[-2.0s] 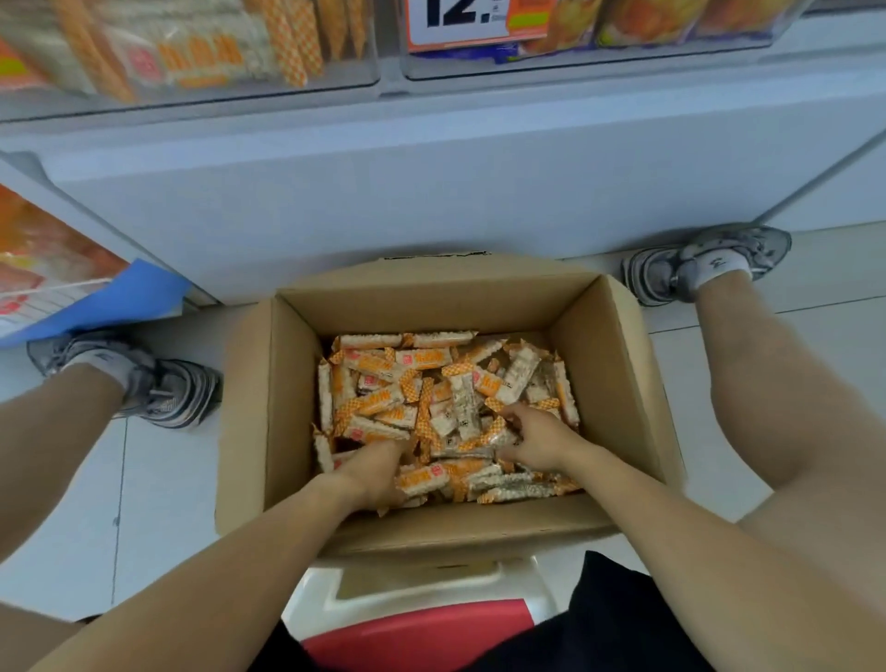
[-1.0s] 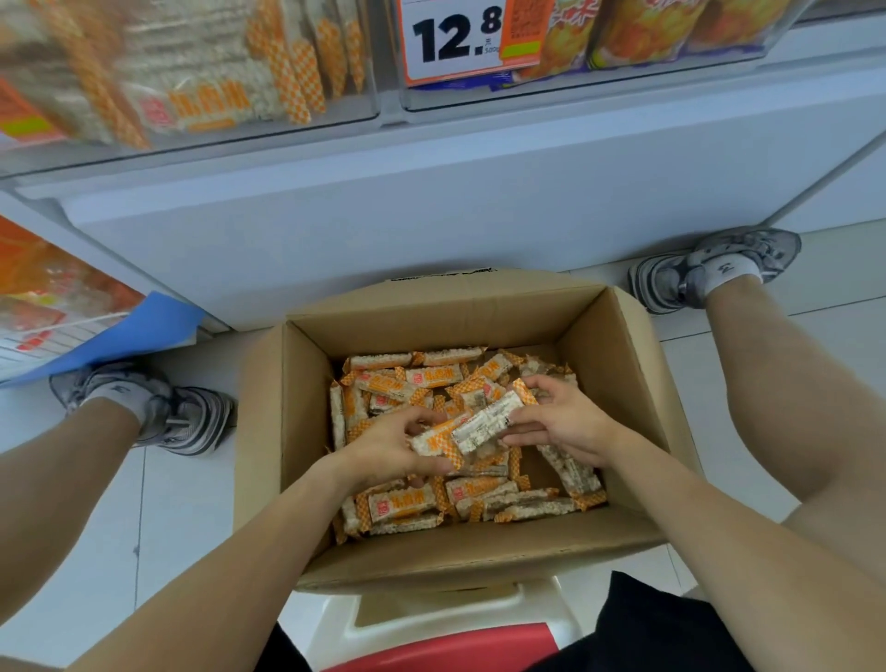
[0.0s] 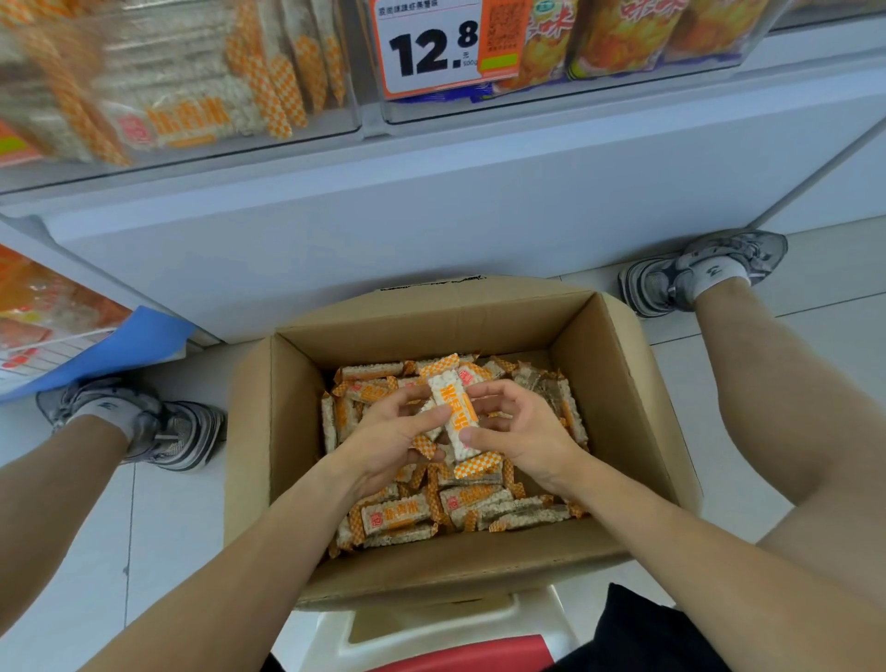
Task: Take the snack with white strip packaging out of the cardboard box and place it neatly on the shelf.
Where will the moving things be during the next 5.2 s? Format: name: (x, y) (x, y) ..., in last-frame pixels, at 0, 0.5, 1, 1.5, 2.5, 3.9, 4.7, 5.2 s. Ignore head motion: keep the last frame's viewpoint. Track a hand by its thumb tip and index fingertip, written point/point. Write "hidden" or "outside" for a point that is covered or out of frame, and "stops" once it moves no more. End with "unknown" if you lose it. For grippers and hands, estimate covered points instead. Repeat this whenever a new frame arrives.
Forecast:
bunch of white and orange snack bars: (453, 414) (468, 402) (468, 392) (432, 409) (448, 405) (436, 391) (437, 388) (326, 330)
left hand: (451, 409)/(442, 391) (438, 421)/(438, 405) (467, 415)/(456, 396) (436, 390)/(427, 395) (436, 402)/(429, 403) (426, 385)/(423, 370) (422, 366)/(435, 370) (298, 299)/(310, 265)
right hand: (461, 437)/(468, 395) (496, 386)/(500, 383) (489, 382)/(497, 375) (482, 420)/(482, 404) (482, 414)/(473, 396) (466, 390)/(494, 362) (472, 373)/(470, 360) (368, 348)/(363, 314)

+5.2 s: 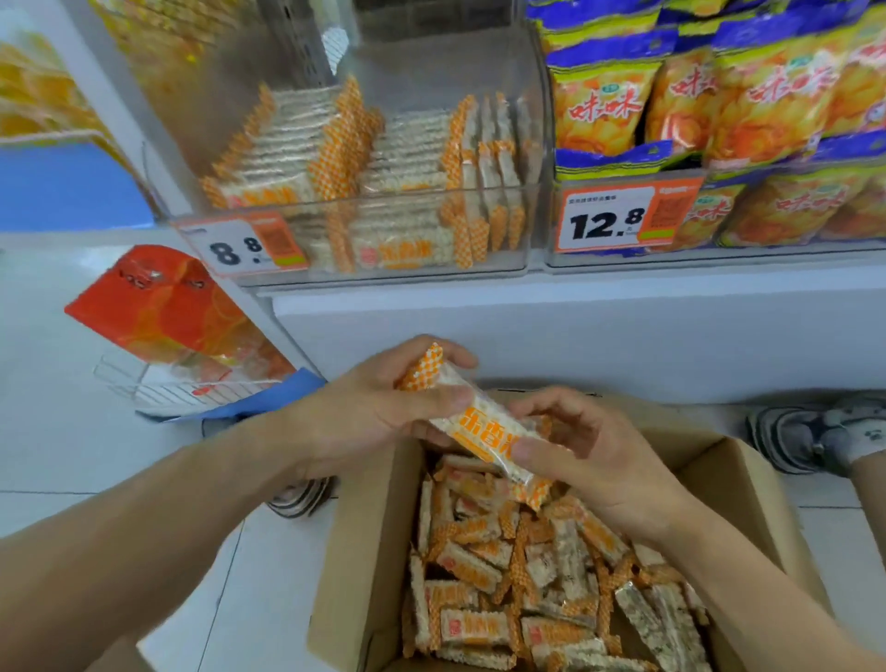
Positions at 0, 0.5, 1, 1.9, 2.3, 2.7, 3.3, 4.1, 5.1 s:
bunch of white and orange snack bars: (479, 428) (317, 167) (262, 172) (262, 190) (275, 194) (272, 194) (276, 197) (249, 196) (249, 196)
left hand: (466, 400)/(472, 371) (231, 195)/(193, 117) (211, 217)/(156, 135) (185, 190)/(221, 200) (197, 196)/(227, 219) (220, 220)/(250, 193) (224, 228)/(253, 197) (432, 373)/(437, 382) (490, 623)/(484, 586)
right hand: (515, 452)/(509, 420) (314, 197)/(317, 130) (267, 184)/(247, 147) (269, 195)/(247, 171) (291, 179)/(281, 177) (280, 190)/(280, 186) (286, 200)/(294, 189) (453, 363)/(447, 365) (561, 577)/(559, 537)

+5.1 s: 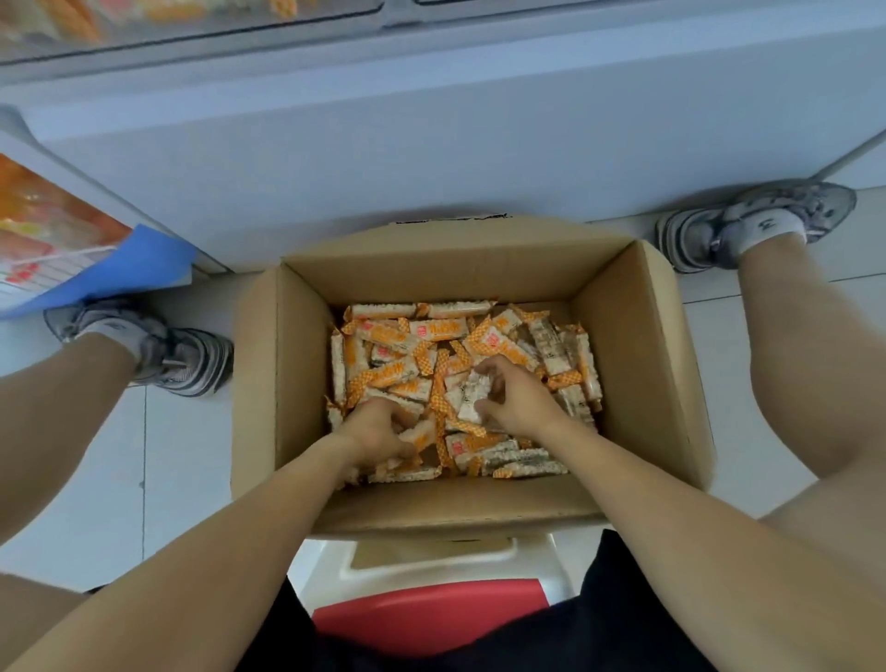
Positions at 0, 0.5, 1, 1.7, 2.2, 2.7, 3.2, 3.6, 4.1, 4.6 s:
bunch of white and orange snack bars: (443, 416) (431, 388) (437, 389) (456, 390) (439, 340) (453, 341) (374, 242) hidden outside outside
left hand: (416, 452)/(409, 423) (420, 366)/(430, 382) (426, 387)/(429, 380) (461, 398)/(453, 387) (431, 328)/(443, 339) (449, 352)/(457, 319) (370, 243)/(366, 206) outside outside outside
right hand: (479, 402)/(477, 368) (461, 384)/(461, 353) (450, 401)/(468, 353) (457, 383)/(453, 328) (460, 352)/(465, 327) (480, 322)/(459, 304) (419, 288)/(430, 240) outside outside outside

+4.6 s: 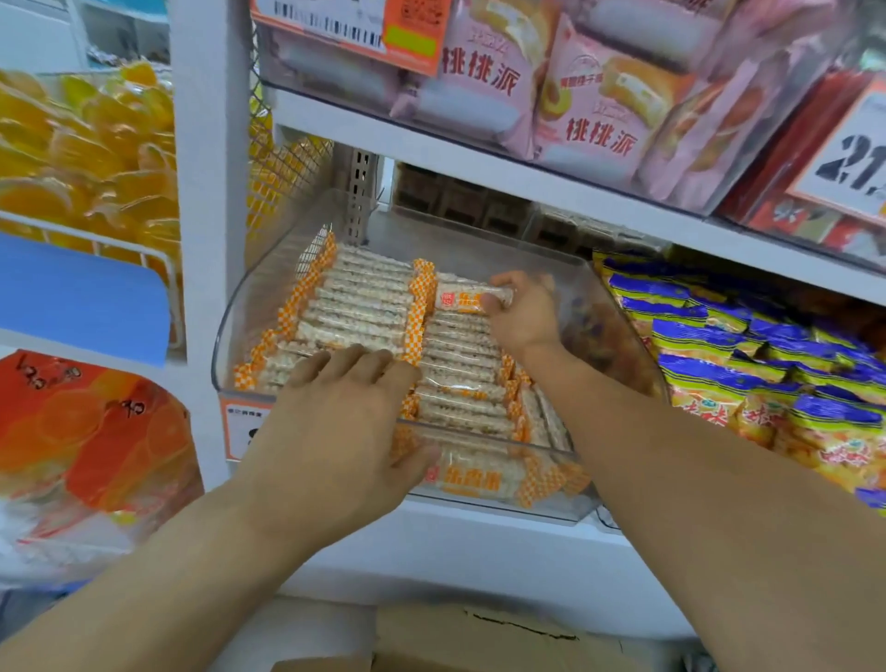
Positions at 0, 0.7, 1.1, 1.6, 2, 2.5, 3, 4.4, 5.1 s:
bunch of white and orange snack bars: hidden hidden hidden hidden hidden outside outside outside (627, 594)
left hand: (434, 447)/(404, 396) (444, 449)/(409, 389) (536, 479)/(538, 481) outside outside outside outside outside (598, 627)/(570, 490)
right hand: (490, 295)/(495, 284) (493, 306)/(511, 273) (576, 495)/(579, 502) outside outside outside outside outside (692, 667)/(679, 589)

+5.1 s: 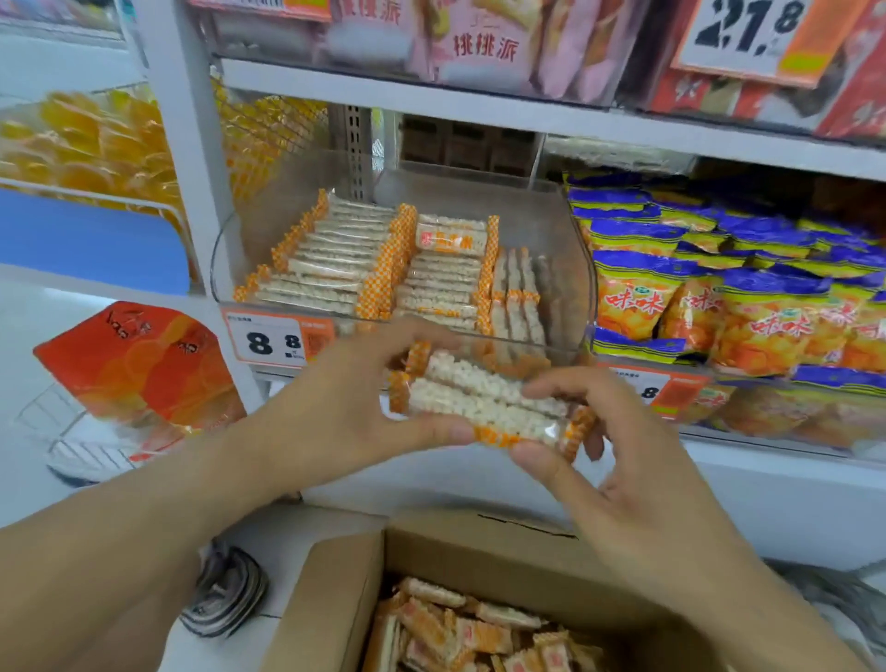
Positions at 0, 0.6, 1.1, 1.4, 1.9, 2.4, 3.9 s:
bunch of white and orange snack bars: (485, 403) (447, 246) (450, 244) (451, 251) (448, 251) stops
left hand: (469, 432)/(466, 345) (375, 336)/(347, 314) (372, 340)/(342, 320) (375, 338)/(346, 317) (377, 338)/(348, 315) (383, 342)/(353, 310) outside
right hand: (523, 444)/(527, 399) (473, 246)/(473, 227) (471, 246)/(467, 231) (462, 254)/(457, 237) (466, 253)/(477, 237) (479, 249)/(494, 233) outside

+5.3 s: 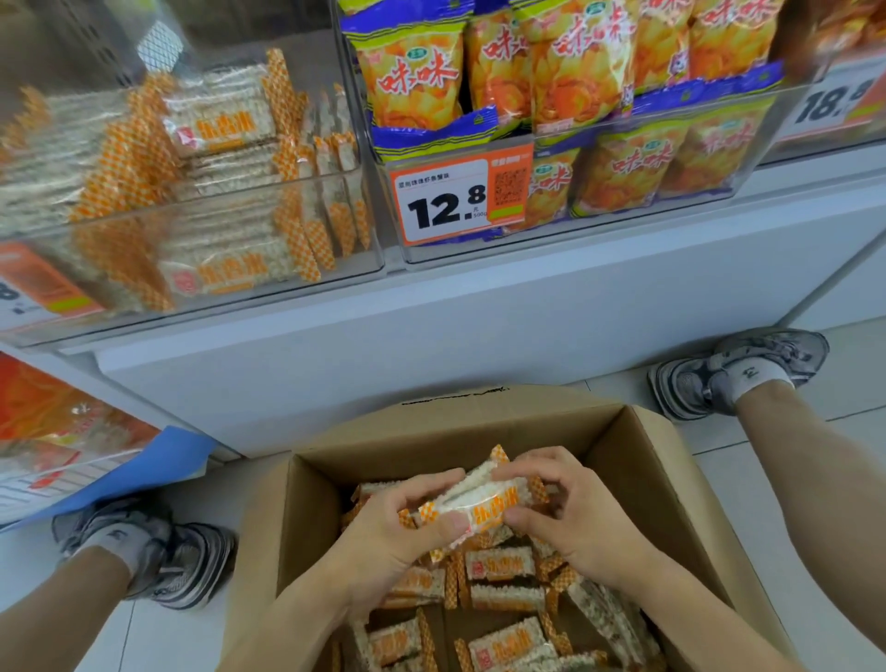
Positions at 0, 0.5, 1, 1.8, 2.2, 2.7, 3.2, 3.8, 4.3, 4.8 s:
bunch of white and orange snack bars: (471, 504) (388, 475) (149, 132) (224, 147) (225, 135) (216, 138) (209, 136) (206, 137) (206, 137) hidden
left hand: (475, 519)/(468, 477) (352, 466)/(360, 440) outside/(12, 101) (80, 221)/(91, 223) (72, 216)/(94, 215) (84, 224)/(89, 230) (84, 221)/(85, 224) (184, 304)/(193, 312) (409, 545)/(385, 500) (396, 570)/(368, 549)
right hand: (500, 515)/(493, 471) (436, 491)/(432, 458) (198, 204)/(151, 82) (224, 157)/(228, 117) (230, 133)/(235, 91) (231, 134)/(210, 100) (220, 133)/(219, 68) (150, 241)/(196, 283) (505, 516)/(504, 482) (527, 540)/(528, 473)

